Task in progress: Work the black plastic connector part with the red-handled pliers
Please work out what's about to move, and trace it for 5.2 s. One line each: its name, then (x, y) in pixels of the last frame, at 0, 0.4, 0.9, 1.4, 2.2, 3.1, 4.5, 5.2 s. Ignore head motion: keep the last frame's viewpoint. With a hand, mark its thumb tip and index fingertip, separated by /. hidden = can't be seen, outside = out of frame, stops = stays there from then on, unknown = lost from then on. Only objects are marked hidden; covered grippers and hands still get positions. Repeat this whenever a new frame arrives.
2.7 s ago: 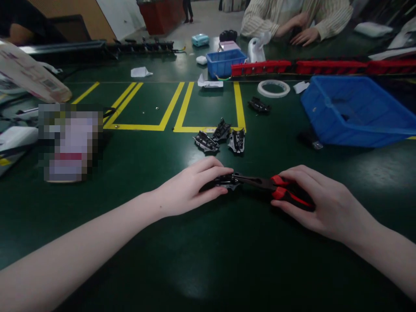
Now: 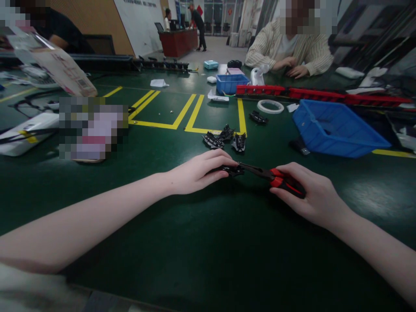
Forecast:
red-handled pliers: (273, 177) (273, 178) (275, 176) (272, 177) (269, 176) (260, 172) (249, 173) (254, 172)
black plastic connector part: (231, 170) (232, 170) (232, 169) (231, 170) (225, 174) (223, 175) (226, 176) (222, 171)
left hand: (226, 174)/(238, 168) (225, 175)/(238, 169) (227, 176)/(239, 170) (227, 175)/(237, 171) (227, 178)/(234, 173) (226, 186)/(231, 173) (223, 178)/(221, 174) (233, 189)/(242, 163)
right hand: (271, 190)/(271, 175) (271, 190)/(271, 176) (272, 188)/(272, 174) (270, 190)/(270, 176) (269, 189)/(271, 171) (267, 169)/(256, 158) (253, 175)/(250, 171) (257, 173)/(258, 172)

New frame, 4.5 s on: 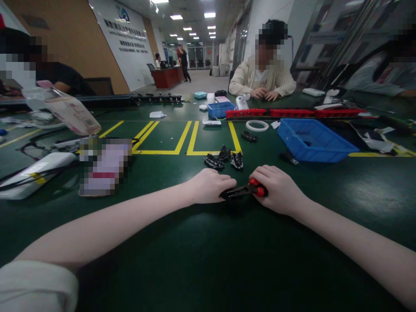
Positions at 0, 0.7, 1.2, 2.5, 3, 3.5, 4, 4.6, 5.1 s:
red-handled pliers: (251, 188) (254, 186) (254, 189) (255, 187) (259, 186) stops
left hand: (228, 195)/(225, 192) (240, 205)/(243, 179) (240, 211)/(232, 195) (230, 202)/(231, 194) (241, 208)/(231, 193) (241, 205)/(234, 187) (241, 204)/(232, 190) (240, 204)/(234, 190) (240, 203)/(238, 188)
right hand: (254, 189)/(251, 186) (258, 187)/(258, 186) (259, 187)/(259, 186) (259, 187)/(259, 184) (264, 182)/(263, 181) (264, 183)/(261, 177) (264, 183)/(263, 180) stops

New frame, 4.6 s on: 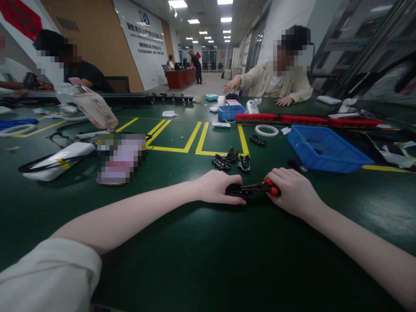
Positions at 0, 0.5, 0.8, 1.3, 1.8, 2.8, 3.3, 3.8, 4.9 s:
left hand: (245, 205)/(239, 191) (245, 203)/(243, 189) (245, 202)/(247, 187) (245, 204)/(242, 189) (246, 202)/(243, 189) (245, 200)/(242, 190) (246, 200)/(236, 191) stops

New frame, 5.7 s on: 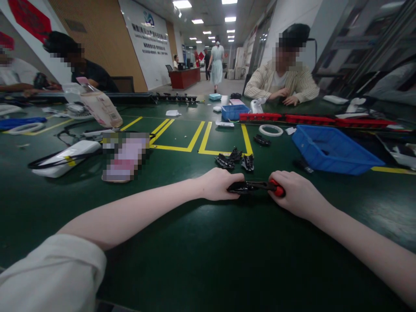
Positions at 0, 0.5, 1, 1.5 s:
left hand: (238, 195)/(241, 186) (240, 196)/(240, 188) (249, 203)/(235, 191) (248, 200)/(236, 189)

